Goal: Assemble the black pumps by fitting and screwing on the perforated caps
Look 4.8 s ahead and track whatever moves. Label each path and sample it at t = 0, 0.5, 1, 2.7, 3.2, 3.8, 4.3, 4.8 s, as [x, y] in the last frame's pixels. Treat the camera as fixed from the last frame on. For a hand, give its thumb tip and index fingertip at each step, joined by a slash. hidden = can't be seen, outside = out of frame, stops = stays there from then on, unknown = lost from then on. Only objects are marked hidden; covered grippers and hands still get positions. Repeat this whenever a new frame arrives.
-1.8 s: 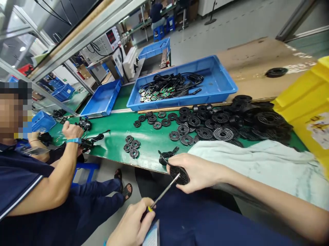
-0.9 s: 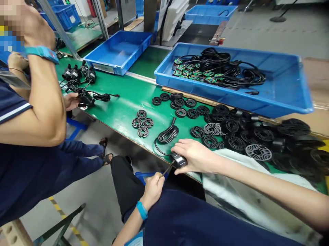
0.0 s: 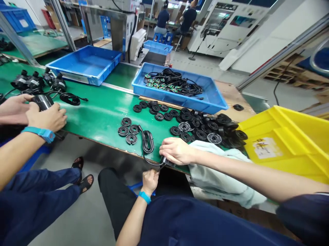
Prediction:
black pump with cable: [169, 159] [169, 159] [170, 158] hidden hidden [169, 150] [166, 151] [166, 154]
yellow and black screwdriver: [158, 171] [150, 166] [146, 167] [149, 171] [149, 170] [154, 173] [149, 176] [148, 175]
left hand: [159, 174]/[157, 169] [151, 168]/[149, 162] [147, 171]/[144, 167] [149, 172]/[150, 178] [152, 171]/[152, 177] [156, 175]/[154, 183] [151, 179]/[148, 188] [147, 176]/[146, 185]

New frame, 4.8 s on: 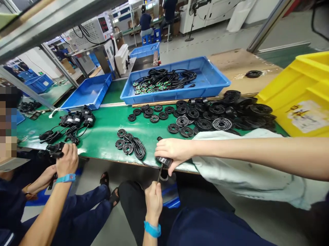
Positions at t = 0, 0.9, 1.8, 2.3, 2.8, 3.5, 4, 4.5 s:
black pump with cable: [164, 157] [159, 157] [167, 158] [170, 164] [172, 164] [173, 158] stops
yellow and black screwdriver: [158, 182] [158, 187] [161, 189] [161, 182] [161, 177] [160, 193] [162, 188] [162, 180]
black perforated cap: [162, 163] [157, 162] [165, 163] [168, 169] [171, 168] [169, 161] stops
left hand: [157, 183]/[159, 193] [155, 185]/[159, 197] [158, 191]/[163, 203] unknown
right hand: [170, 179]/[158, 159] [162, 174]/[153, 156] [177, 167]/[171, 160] [176, 168]/[170, 164] [175, 167]/[171, 164] [169, 171]/[164, 151] [170, 175]/[166, 155] [169, 172]/[165, 155]

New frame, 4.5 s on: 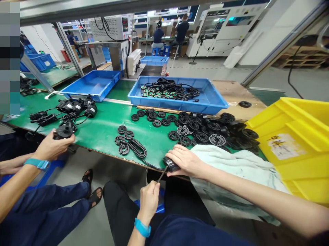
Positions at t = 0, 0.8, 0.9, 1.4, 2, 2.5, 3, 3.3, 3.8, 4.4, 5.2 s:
black pump with cable: [172, 163] [178, 163] [176, 164] [172, 164] [178, 155] [181, 150] [179, 153] [179, 152] [179, 152] [189, 146] [197, 146]
yellow and black screwdriver: [158, 182] [157, 184] [156, 184] [161, 186] [139, 191] [107, 119] [110, 120] stops
black perforated cap: [168, 164] [172, 165] [170, 165] [169, 168] [172, 154] [173, 150] [174, 152] [175, 153] [175, 151] [185, 146] [195, 146]
left hand: [155, 183]/[157, 193] [154, 186]/[153, 195] [155, 185]/[154, 195] [158, 187]/[159, 198] [135, 189]/[134, 195] [112, 123]/[107, 121] [173, 159]/[169, 140] [180, 157]/[173, 142] [174, 150]/[171, 145] [187, 155]/[188, 136] [211, 155]/[206, 139]
right hand: [166, 175]/[163, 158] [175, 170]/[169, 161] [173, 169]/[167, 161] [169, 170]/[164, 158] [172, 160]/[169, 148] [174, 155]/[176, 144] [173, 159]/[176, 141] [177, 155]/[174, 147] [178, 156]/[176, 147] [180, 157]/[181, 137] [182, 151]/[181, 138]

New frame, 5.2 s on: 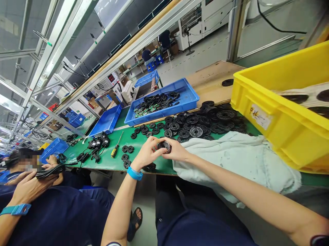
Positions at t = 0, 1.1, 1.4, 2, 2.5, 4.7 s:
yellow and black screwdriver: [117, 146] [131, 157] [135, 157] [136, 157] [138, 161] [127, 134]
black perforated cap: [165, 147] [163, 147] [164, 148] [163, 149] [189, 146] [233, 129]
left hand: [167, 151]/[166, 140] [127, 161]/[130, 153] [128, 160]/[134, 153] [128, 159]/[135, 153] [135, 162]/[139, 156] [235, 135]/[236, 123]

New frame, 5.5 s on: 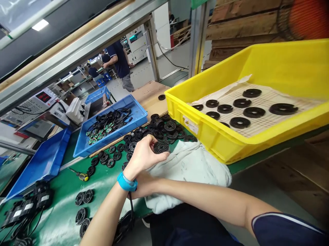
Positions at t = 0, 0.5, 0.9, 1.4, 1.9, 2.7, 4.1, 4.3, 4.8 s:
black pump with cable: hidden [131, 183] [130, 182] [129, 184] [128, 185] [127, 194] [128, 191] [127, 187] [114, 207]
black perforated cap: [161, 147] [130, 158] [120, 166] [115, 174] [118, 175] [119, 176] [118, 178] [112, 183] [97, 226]
left hand: [167, 154]/[157, 146] [132, 162]/[125, 156] [119, 174]/[114, 162] [115, 177]/[107, 168] [118, 178]/[109, 169] [117, 181]/[107, 181] [116, 182]/[100, 176] [110, 186]/[94, 180] [92, 233]/[69, 233]
right hand: [127, 194]/[129, 186] [125, 193]/[123, 180] [125, 192]/[123, 179] [126, 194]/[122, 183] [126, 194]/[117, 177] [127, 196]/[116, 185] [128, 195]/[117, 184] [124, 192]/[118, 181] [114, 223]/[110, 209]

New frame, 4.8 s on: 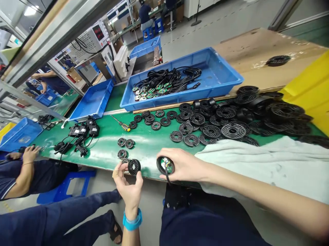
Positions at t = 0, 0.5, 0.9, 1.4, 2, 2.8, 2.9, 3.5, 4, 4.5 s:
black pump with cable: [166, 165] [150, 155] [154, 161] [158, 163] stops
black perforated cap: [134, 167] [133, 184] [141, 184] [167, 176] [197, 172] [210, 170] [211, 169] [216, 171] stops
pale green towel: [267, 164] [267, 164] [267, 164] [267, 164] [299, 182] [297, 181] [301, 183] [307, 184] [306, 183] [302, 180]
left hand: [136, 171]/[120, 162] [134, 188]/[119, 181] [143, 190]/[125, 181] [172, 177]/[153, 168] [200, 176]/[185, 160] [209, 178]/[211, 155] [209, 177]/[214, 156] [222, 185]/[216, 151] [223, 185]/[214, 152] [222, 185]/[217, 153]
right hand: [162, 176]/[159, 164] [149, 162]/[145, 152] [156, 173]/[143, 154] [202, 167]/[200, 161] [207, 173]/[203, 174] [217, 172]/[211, 176] [215, 170]/[210, 174] [243, 165]/[232, 163] [224, 177]/[219, 181] [223, 179]/[217, 184]

